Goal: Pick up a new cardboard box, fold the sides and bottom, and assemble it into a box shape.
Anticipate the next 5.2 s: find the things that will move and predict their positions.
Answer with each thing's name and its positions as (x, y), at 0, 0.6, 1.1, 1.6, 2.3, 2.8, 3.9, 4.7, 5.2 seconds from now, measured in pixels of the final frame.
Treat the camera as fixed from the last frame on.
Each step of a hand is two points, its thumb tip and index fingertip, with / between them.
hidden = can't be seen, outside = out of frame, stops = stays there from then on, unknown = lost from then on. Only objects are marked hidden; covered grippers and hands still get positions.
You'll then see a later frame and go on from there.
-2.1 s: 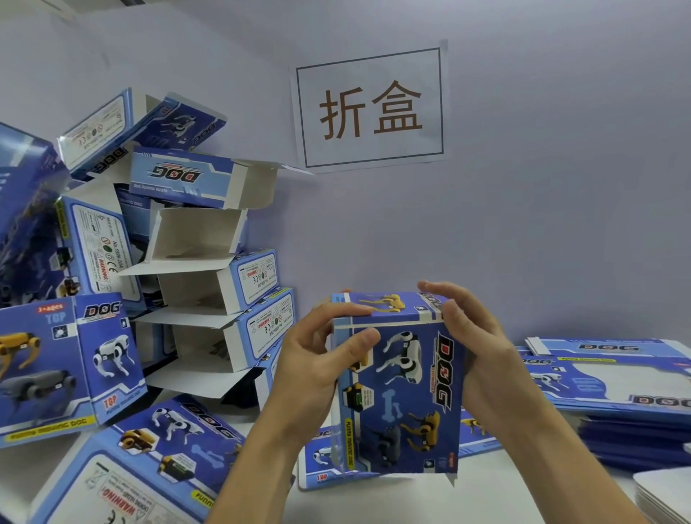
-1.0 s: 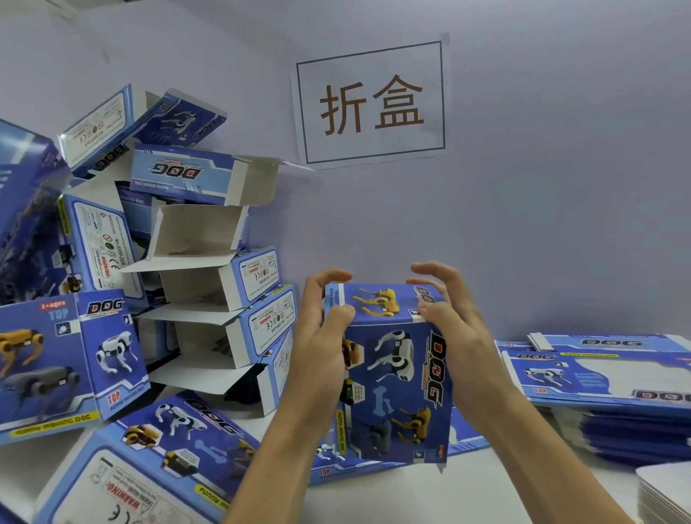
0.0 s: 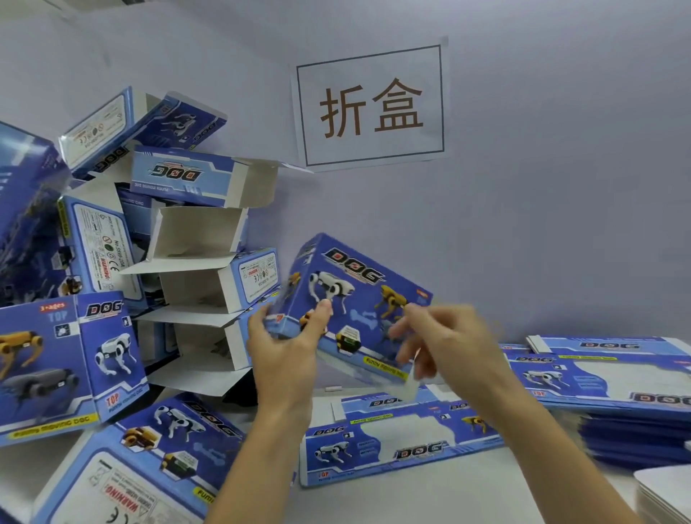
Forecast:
blue robot dog toy box: (351, 311) (396, 311) (367, 392) (382, 415) (374, 441) (374, 439) (386, 422) (392, 427) (392, 441)
left hand: (327, 302)/(284, 289) (381, 332)/(349, 331) (324, 314)/(316, 292) (354, 346)/(348, 333) (313, 344)/(307, 371) (316, 369)/(320, 369) (343, 325)/(348, 301) (353, 333)/(357, 342) (376, 354)/(367, 348)
right hand: (407, 305)/(390, 338) (410, 326)/(437, 299) (391, 394)/(399, 331) (431, 336)/(426, 358) (427, 352)/(429, 372) (425, 370)/(419, 362) (442, 327)/(398, 332) (415, 339)/(401, 320) (412, 352)/(401, 345)

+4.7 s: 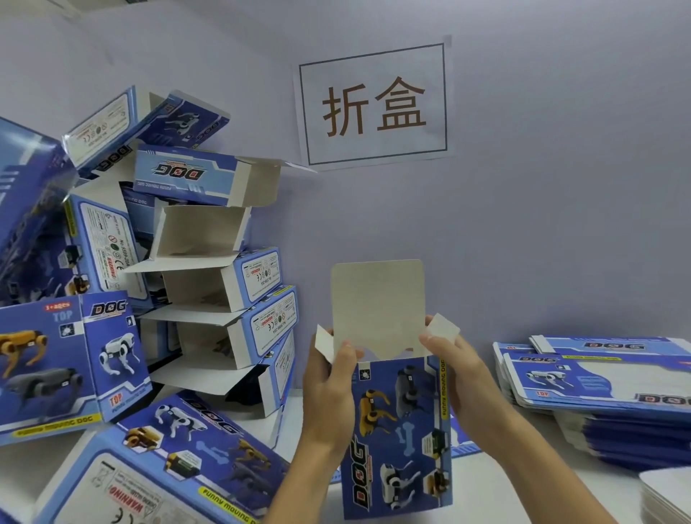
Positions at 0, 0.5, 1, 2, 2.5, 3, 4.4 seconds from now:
blue robot dog toy box: (395, 427) (395, 441) (384, 451) (413, 472) (397, 450) (395, 407) (407, 377)
left hand: (356, 332)/(359, 341) (379, 353)/(370, 348) (331, 313)/(339, 306) (368, 296)/(370, 264) (326, 292)/(322, 264) (300, 299)/(327, 300) (353, 340)/(377, 337)
right hand: (418, 338)/(404, 319) (415, 351)/(403, 345) (429, 331)/(394, 337) (446, 284)/(431, 256) (446, 296)/(415, 271) (423, 343)/(414, 316) (419, 358)/(414, 336)

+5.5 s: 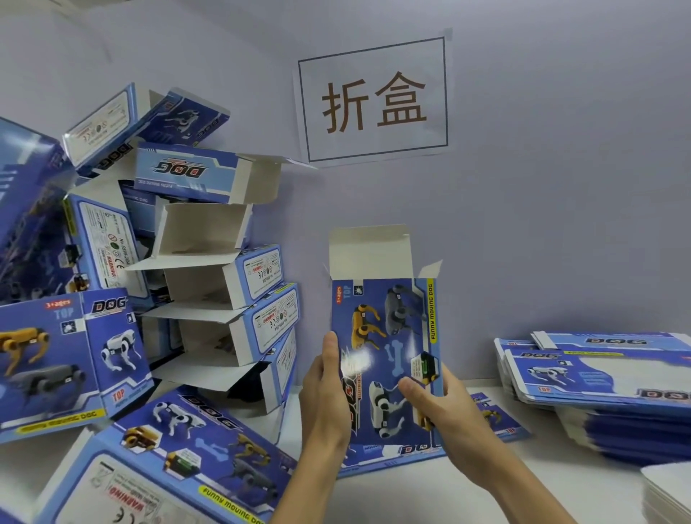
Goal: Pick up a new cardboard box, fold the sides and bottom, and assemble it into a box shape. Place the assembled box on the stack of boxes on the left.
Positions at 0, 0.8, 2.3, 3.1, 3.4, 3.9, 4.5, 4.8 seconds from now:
blue robot dog toy box: (387, 359) (391, 373) (59, 102) hidden hidden hidden hidden hidden
blue robot dog toy box: (405, 434) (405, 434) (405, 434) (405, 428) (398, 403) (404, 330) (405, 343) (398, 360)
left hand: (330, 336)/(349, 338) (317, 340)/(358, 344) (204, 76)/(206, 88) (407, 455)/(394, 439) (391, 405)/(379, 406) (347, 341)/(350, 351) (377, 319)/(356, 311) (397, 323)/(366, 302)
right hand: (402, 383)/(399, 358) (384, 423)/(395, 356) (411, 384)/(407, 365) (414, 443)/(408, 420) (449, 401)/(454, 374) (438, 368)/(448, 360) (452, 334)/(454, 306) (419, 341)/(427, 313)

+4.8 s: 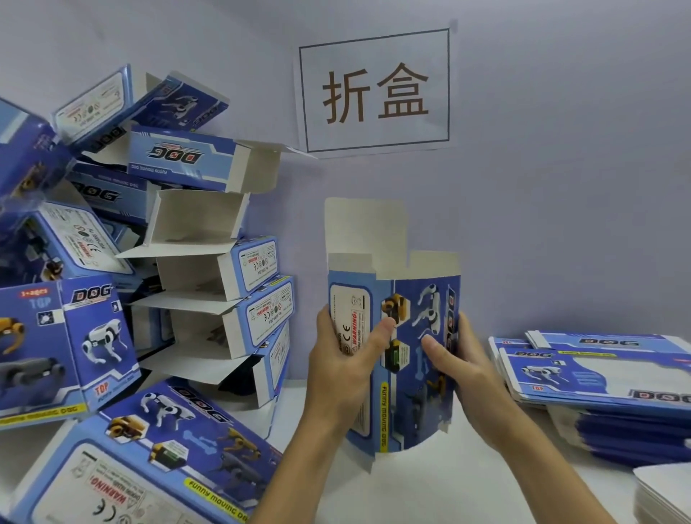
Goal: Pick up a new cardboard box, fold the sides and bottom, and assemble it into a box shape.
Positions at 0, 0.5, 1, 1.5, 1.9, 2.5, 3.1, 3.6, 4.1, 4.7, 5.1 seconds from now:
blue robot dog toy box: (394, 357) (410, 358) (406, 359) (398, 372) (404, 378) (411, 386) (398, 390) (397, 387) (389, 386) (471, 375) (428, 429)
left hand: (395, 318)/(362, 297) (391, 328)/(373, 294) (394, 295)/(346, 267) (386, 306)/(349, 261) (380, 305)/(361, 292) (356, 301)/(362, 299) (340, 288)/(350, 264) (330, 288)/(357, 287) (299, 279)/(320, 260) (332, 291)/(342, 291) (334, 322)/(346, 324)
right hand: (416, 337)/(425, 309) (436, 326)/(444, 283) (414, 326)/(435, 283) (413, 313)/(443, 252) (425, 304)/(416, 280) (449, 298)/(441, 278) (421, 296)/(420, 269) (444, 292)/(425, 294) (435, 299)/(413, 255) (515, 291)/(494, 297) (463, 285)/(409, 343)

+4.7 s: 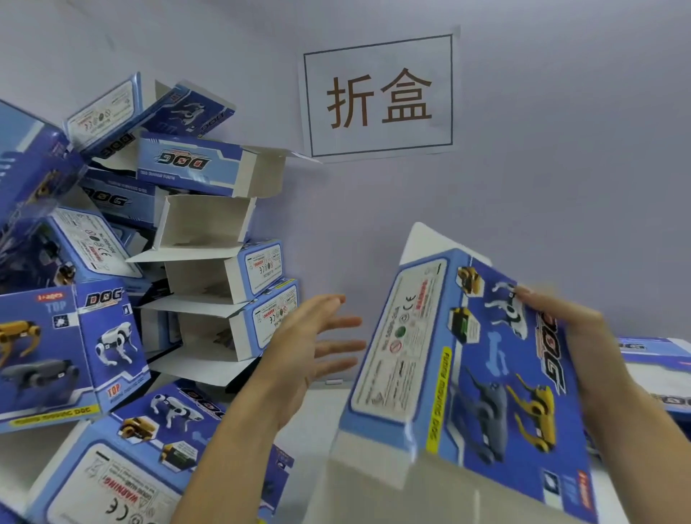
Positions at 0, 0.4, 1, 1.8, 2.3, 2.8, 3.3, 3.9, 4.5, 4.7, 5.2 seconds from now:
blue robot dog toy box: (475, 378) (433, 432) (457, 448) (430, 404) (392, 351) (411, 364) (399, 369) (402, 361) (398, 366) (397, 372) (402, 375)
left hand: (338, 295)/(347, 294) (339, 325)/(351, 327) (378, 341)/(382, 328) (279, 285)/(277, 289) (386, 290)/(337, 241) (400, 315)/(385, 291) (400, 321)/(362, 281) (410, 366)/(375, 321) (364, 298)/(342, 260) (356, 295)/(361, 291) (341, 299)/(336, 280)
right hand: (519, 295)/(498, 301) (467, 289)/(414, 346) (426, 344)/(412, 329) (423, 331)/(405, 328) (400, 312)/(435, 252) (445, 284)/(458, 260) (432, 301)/(442, 272) (435, 298)/(456, 253) (429, 307)/(431, 263) (424, 311)/(421, 278) (431, 294)/(424, 282)

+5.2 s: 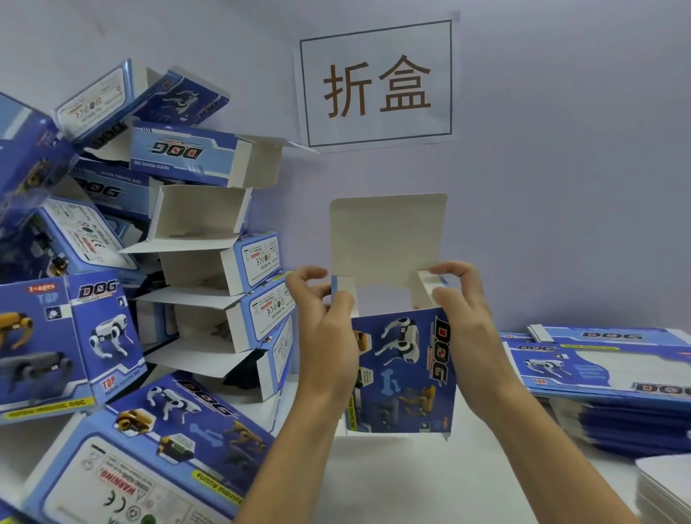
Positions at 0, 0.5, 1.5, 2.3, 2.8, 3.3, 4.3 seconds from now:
blue robot dog toy box: (399, 365) (389, 357) (386, 365) (389, 364) (395, 366) (393, 367) (363, 309)
left hand: (338, 290)/(333, 270) (321, 284)/(347, 284) (355, 300)/(355, 290) (345, 285)/(366, 290) (350, 287)/(378, 295) (354, 296)/(372, 294) (331, 289)/(284, 270)
right hand: (429, 284)/(422, 271) (443, 292)/(418, 285) (427, 301)/(418, 292) (429, 305)/(418, 295) (440, 296)/(423, 297) (429, 302)/(418, 293) (458, 305)/(443, 302)

